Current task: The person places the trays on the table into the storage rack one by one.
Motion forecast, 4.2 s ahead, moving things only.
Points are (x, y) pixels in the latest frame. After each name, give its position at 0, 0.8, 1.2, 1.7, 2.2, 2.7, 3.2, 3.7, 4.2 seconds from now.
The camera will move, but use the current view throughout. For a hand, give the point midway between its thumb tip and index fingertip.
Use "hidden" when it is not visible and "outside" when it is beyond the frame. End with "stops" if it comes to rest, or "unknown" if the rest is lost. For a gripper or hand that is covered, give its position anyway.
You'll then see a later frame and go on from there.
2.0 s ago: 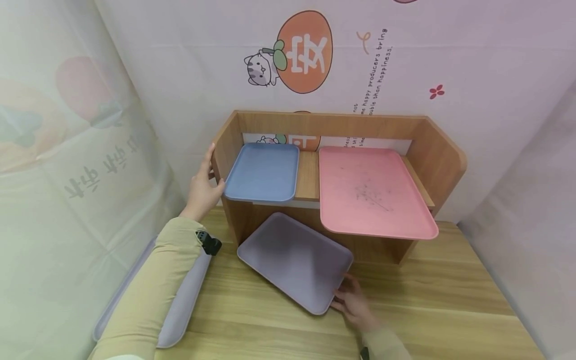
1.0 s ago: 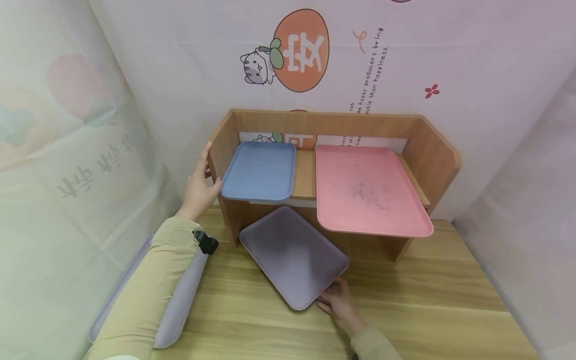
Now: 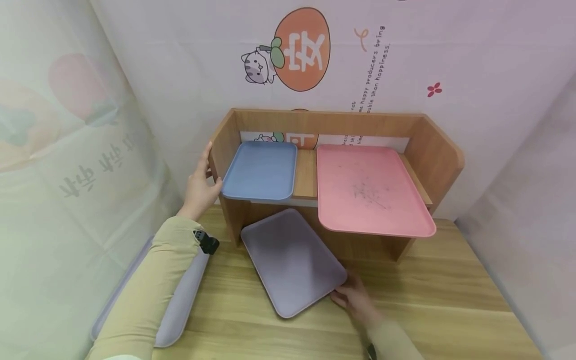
small purple tray: (292, 261) (282, 258) (279, 250) (276, 244) (272, 241) stops
right hand: (344, 281) (341, 281) (337, 278) (329, 274) (321, 273) (344, 274) (417, 256) (482, 200) (458, 166)

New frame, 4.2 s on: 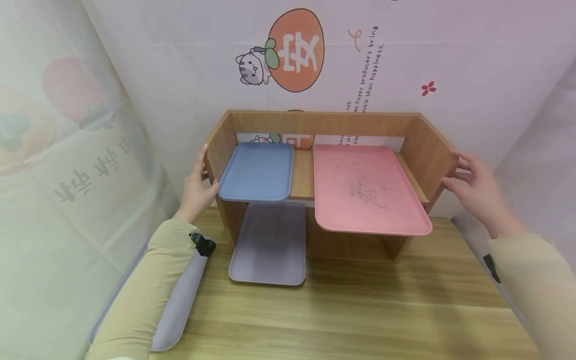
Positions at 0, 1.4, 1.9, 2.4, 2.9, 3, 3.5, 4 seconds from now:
large purple tray: (176, 301) (176, 301) (167, 282) (165, 282) (175, 280) (177, 278) (182, 277) (185, 277)

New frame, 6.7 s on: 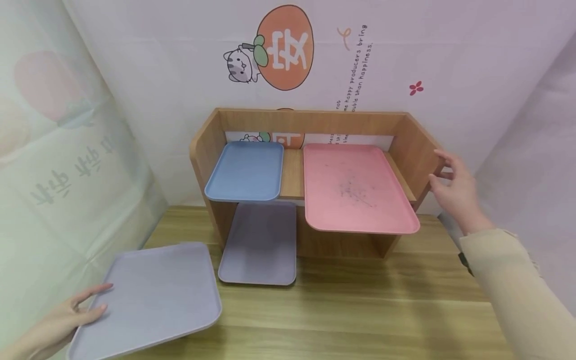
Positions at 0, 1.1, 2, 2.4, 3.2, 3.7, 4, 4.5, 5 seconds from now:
large purple tray: hidden (282, 279) (347, 291) (352, 292) (349, 293) (349, 293) (349, 293) (349, 293) (349, 286)

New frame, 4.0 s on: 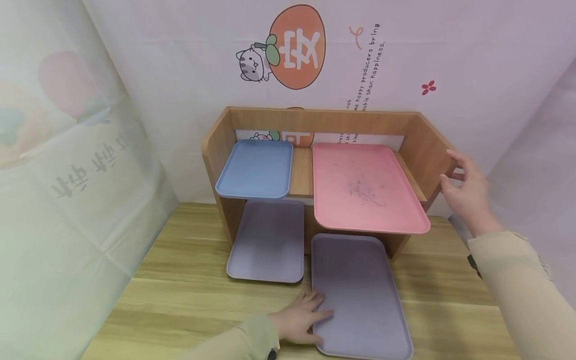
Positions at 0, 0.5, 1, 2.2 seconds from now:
large purple tray: (356, 293) (357, 292) (357, 286) (353, 251)
left hand: (334, 327) (339, 341) (341, 331) (336, 282)

